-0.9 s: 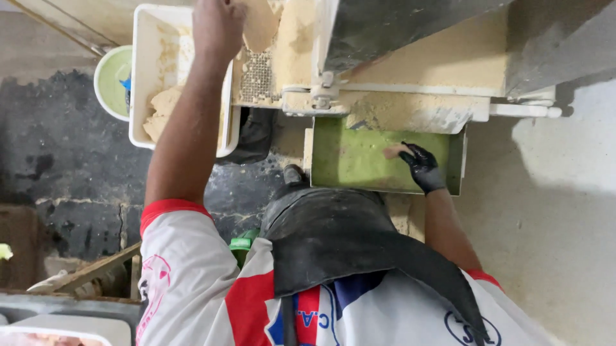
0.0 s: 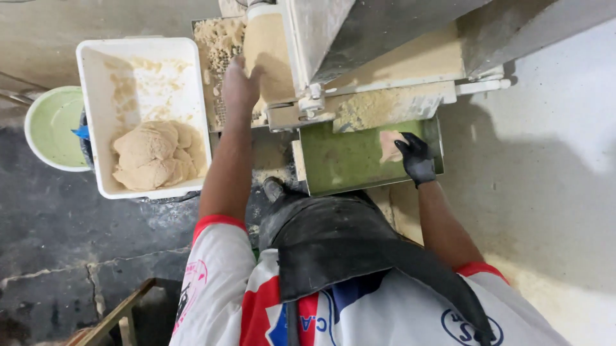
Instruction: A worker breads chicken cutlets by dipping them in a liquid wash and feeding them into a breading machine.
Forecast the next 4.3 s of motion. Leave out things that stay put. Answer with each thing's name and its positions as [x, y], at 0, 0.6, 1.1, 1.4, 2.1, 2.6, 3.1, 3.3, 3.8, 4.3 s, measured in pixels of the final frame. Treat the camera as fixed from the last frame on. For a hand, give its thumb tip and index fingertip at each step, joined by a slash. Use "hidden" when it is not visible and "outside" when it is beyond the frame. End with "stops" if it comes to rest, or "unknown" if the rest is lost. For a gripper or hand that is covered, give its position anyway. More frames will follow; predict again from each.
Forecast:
raw pink chicken cutlet: [390, 145] [396, 127] [395, 149] [390, 147] [399, 150] [411, 144] [452, 33] [432, 37] [390, 44] hidden
breaded chicken cutlet: hidden hidden [251, 37] [262, 63] [368, 36] hidden hidden hidden hidden hidden
raw pink chicken cutlet: hidden hidden hidden hidden hidden hidden hidden hidden [313, 163] [330, 164]
left hand: [256, 70]/[242, 63] [242, 51]/[237, 41] [221, 15]/[233, 6] [243, 39]/[240, 49] [368, 47]/[377, 43] [364, 84]/[361, 61] [308, 170]/[301, 162] [309, 174]/[302, 166] [286, 163]/[279, 154] [260, 54]/[243, 48]
right hand: [398, 141]/[399, 136] [401, 130]/[405, 117] [401, 143]/[391, 144] [396, 146]/[387, 146] [406, 146]/[402, 140] [417, 141]/[412, 136] [455, 37]/[452, 30] [392, 51]/[396, 32] [315, 160]/[313, 153] [338, 164]/[332, 150]

